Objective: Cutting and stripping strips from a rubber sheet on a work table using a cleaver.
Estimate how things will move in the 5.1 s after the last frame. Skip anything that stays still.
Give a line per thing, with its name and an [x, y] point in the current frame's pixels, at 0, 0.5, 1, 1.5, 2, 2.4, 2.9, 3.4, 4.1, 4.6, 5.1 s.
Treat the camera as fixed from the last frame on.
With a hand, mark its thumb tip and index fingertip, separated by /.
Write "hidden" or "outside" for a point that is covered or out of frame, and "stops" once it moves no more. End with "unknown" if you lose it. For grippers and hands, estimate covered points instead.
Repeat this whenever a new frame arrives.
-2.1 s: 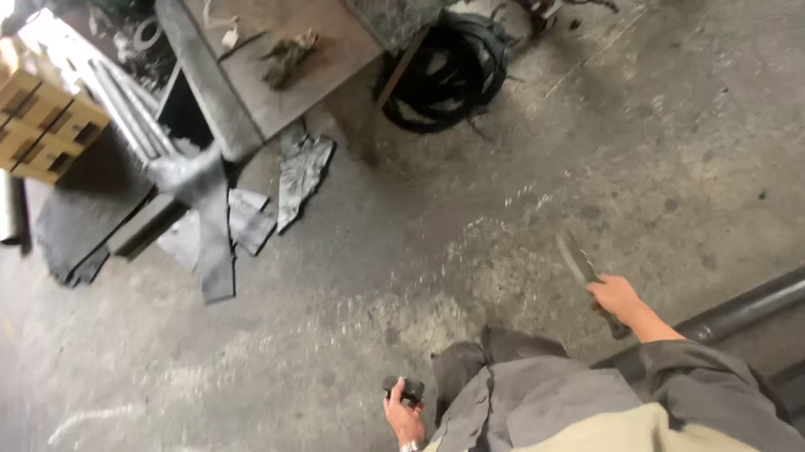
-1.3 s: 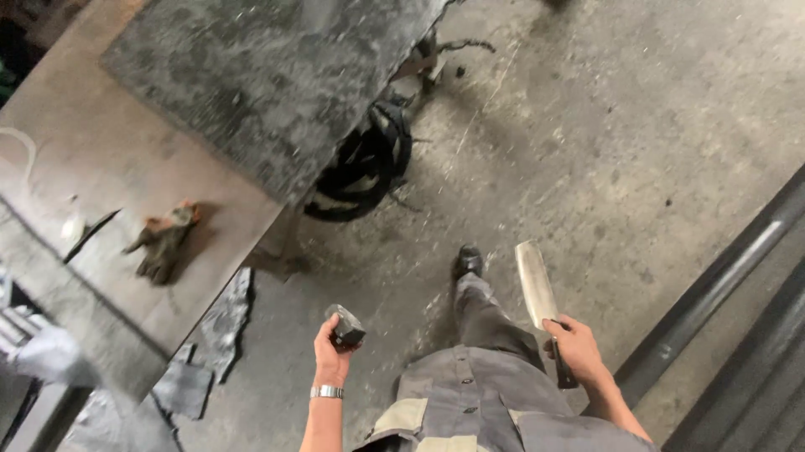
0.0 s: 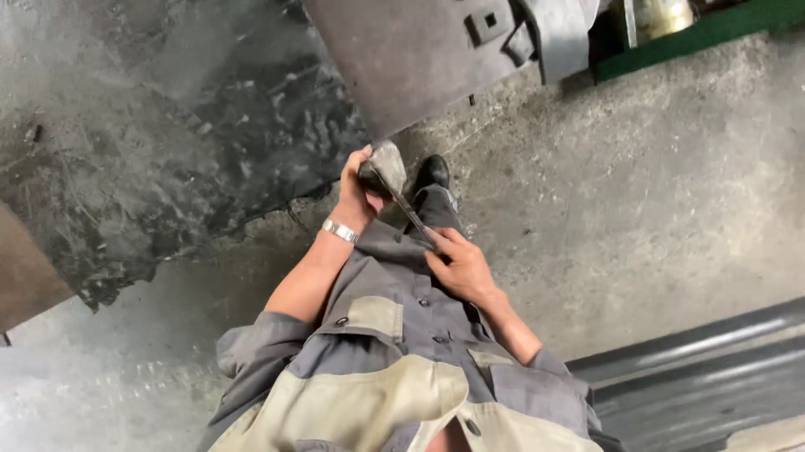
steel cleaver: [402, 205] [548, 108] [391, 118] [259, 209] [117, 249] [56, 306] [53, 305] [62, 302] [78, 300] [83, 294] [96, 283]
dark sharpening stone: [382, 168] [425, 72] [432, 64] [432, 64] hidden hidden hidden hidden hidden hidden hidden
ragged black rubber strip: hidden hidden hidden hidden hidden [151, 272] [124, 283] [107, 291] [130, 279] [134, 274] [149, 261]
left hand: [365, 149]/[386, 155] [452, 72]/[408, 53] [275, 231]/[272, 238] [171, 311]/[188, 302] [119, 316]/[142, 309] [118, 278]/[135, 276] [98, 288]/[106, 281] [77, 302]/[101, 283] [104, 298]/[121, 277] [108, 302]/[135, 279] [133, 296]/[146, 273]
right hand: [428, 256]/[427, 230] [553, 155]/[551, 153] [417, 156]/[419, 152] [289, 230]/[294, 220] [144, 250]/[140, 239] [70, 303]/[68, 298] [59, 300]/[56, 292] [63, 297]/[59, 290] [81, 289]/[79, 284] [87, 287]/[84, 281] [99, 277]/[97, 270]

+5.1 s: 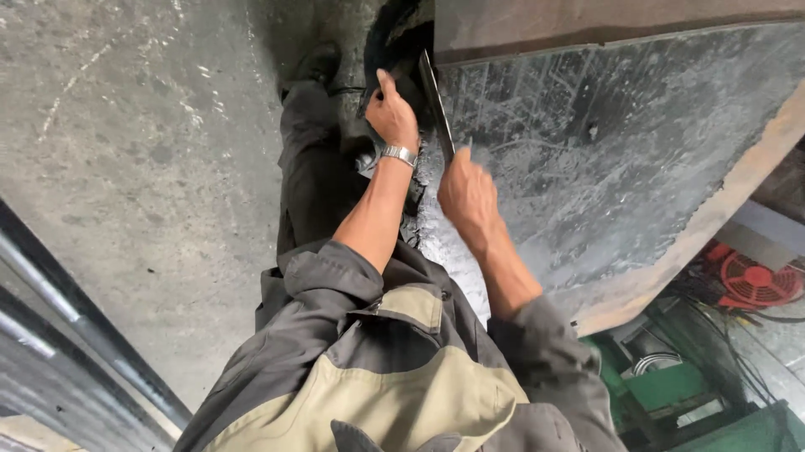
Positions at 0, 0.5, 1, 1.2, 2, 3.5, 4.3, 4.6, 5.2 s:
steel cleaver: [439, 113] [429, 90] [430, 111] [436, 119] [439, 161] [427, 168] [427, 176] [428, 177] [430, 195]
ragged black rubber strip: [425, 157] [422, 165] [423, 170] [425, 171] [429, 166] [414, 183] [416, 205] [416, 196] [416, 205]
left hand: [380, 69]/[398, 84] [420, 96]/[421, 122] [400, 99]/[415, 115] [395, 99]/[406, 122] [380, 109]/[390, 128] [402, 161]/[392, 175] [423, 185]/[424, 184] [422, 176]/[419, 180] [411, 179]/[405, 197]
right hand: [452, 164]/[460, 166] [442, 141]/[449, 142] [445, 164]/[451, 165] [448, 171]/[452, 169] [450, 208]/[457, 207] [441, 213]/[445, 210] [438, 215]/[441, 214] [436, 220]/[441, 224] [438, 234]/[441, 235]

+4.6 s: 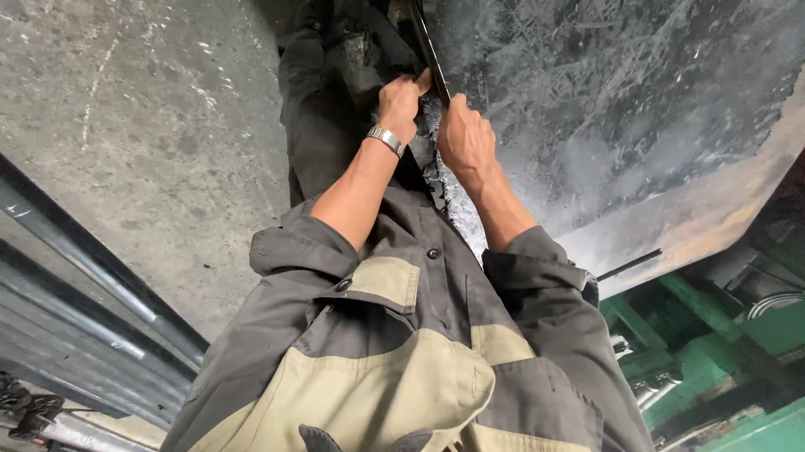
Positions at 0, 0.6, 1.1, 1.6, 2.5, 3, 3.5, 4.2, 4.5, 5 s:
steel cleaver: [431, 56] [441, 87] [438, 93] [443, 109] [451, 137] [458, 158] [448, 135] [463, 179] [444, 140] [450, 158]
ragged black rubber strip: [428, 100] [430, 111] [417, 108] [407, 121] [423, 141] [426, 130] [408, 138] [404, 157] [388, 177] [383, 190]
left hand: [430, 71]/[428, 80] [418, 78]/[416, 104] [408, 92]/[407, 107] [389, 110]/[389, 121] [423, 122]/[411, 115] [431, 141]/[428, 130] [422, 151]/[401, 162] [413, 172]/[411, 166] [408, 188]/[402, 186] [400, 201]/[397, 198]
right hand: [451, 112]/[459, 118] [458, 135]/[462, 135] [455, 135]/[462, 138] [460, 150]/[463, 148] [470, 184]/[471, 179] [474, 201]/[480, 202] [465, 170]/[471, 167] [480, 218]/[488, 217] [463, 172]/[467, 168] [472, 194]/[473, 189]

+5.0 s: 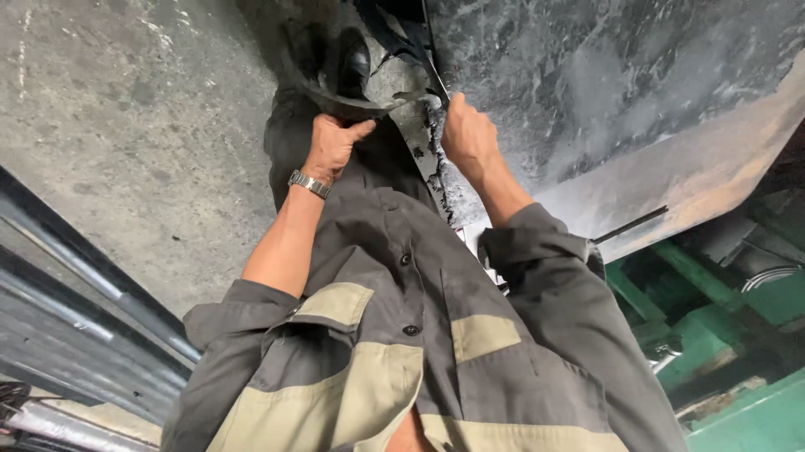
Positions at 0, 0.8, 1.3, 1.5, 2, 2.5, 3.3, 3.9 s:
steel cleaver: [433, 73] [450, 115] [446, 100] [444, 103] [441, 109] [453, 136] [442, 119] [448, 134]
ragged black rubber strip: [352, 109] [350, 123] [359, 89] [391, 70] [416, 92] [411, 93] [395, 133] [385, 148]
left hand: [373, 123]/[369, 120] [359, 142]/[353, 142] [350, 100]/[345, 98] [399, 99]/[398, 108] [435, 103]/[438, 111] [432, 104]/[424, 107] [416, 142]/[400, 151] [403, 161]/[398, 165]
right hand: [459, 119]/[461, 112] [470, 155]/[472, 149] [463, 139]/[467, 133] [460, 141]/[467, 139] [456, 145]/[463, 144] [471, 179]/[474, 174] [465, 163]/[467, 154] [469, 170]/[471, 166]

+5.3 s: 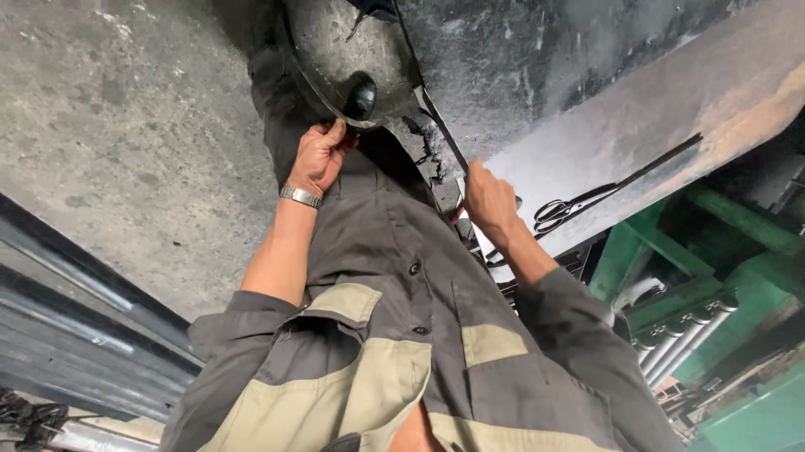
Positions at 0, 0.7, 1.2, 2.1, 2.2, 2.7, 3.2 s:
steel cleaver: [445, 133] [449, 147] [460, 161] [450, 148] [457, 163] [455, 162] hidden
ragged black rubber strip: [335, 116] [343, 141] [342, 164] [325, 182] [322, 180] [315, 182] [322, 170]
left hand: [338, 121]/[347, 122] [330, 146]/[333, 152] [320, 162]/[321, 176] [303, 178]/[311, 182] [300, 177]/[307, 184] [292, 175]/[298, 178] [281, 162]/[292, 161]
right hand: [472, 179]/[477, 173] [471, 183]/[475, 177] [482, 192]/[485, 186] [470, 183]/[470, 178] [481, 192]/[482, 188] [475, 193]/[477, 187] [457, 183]/[459, 185]

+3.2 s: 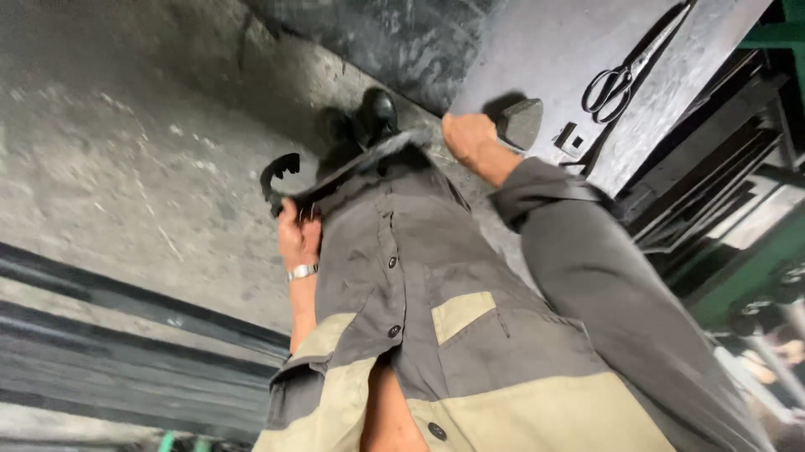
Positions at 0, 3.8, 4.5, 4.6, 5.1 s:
ragged black rubber strip: [322, 188] outside outside outside outside
small square metal block: [572, 139] hidden [553, 35] [546, 36] [359, 98]
left hand: [284, 199]/[296, 194] outside [76, 316]/outside outside outside
right hand: [454, 131]/[458, 133] [553, 50]/[589, 3] [553, 23]/[555, 13] [548, 29]/[552, 15] [366, 88]/[369, 73]

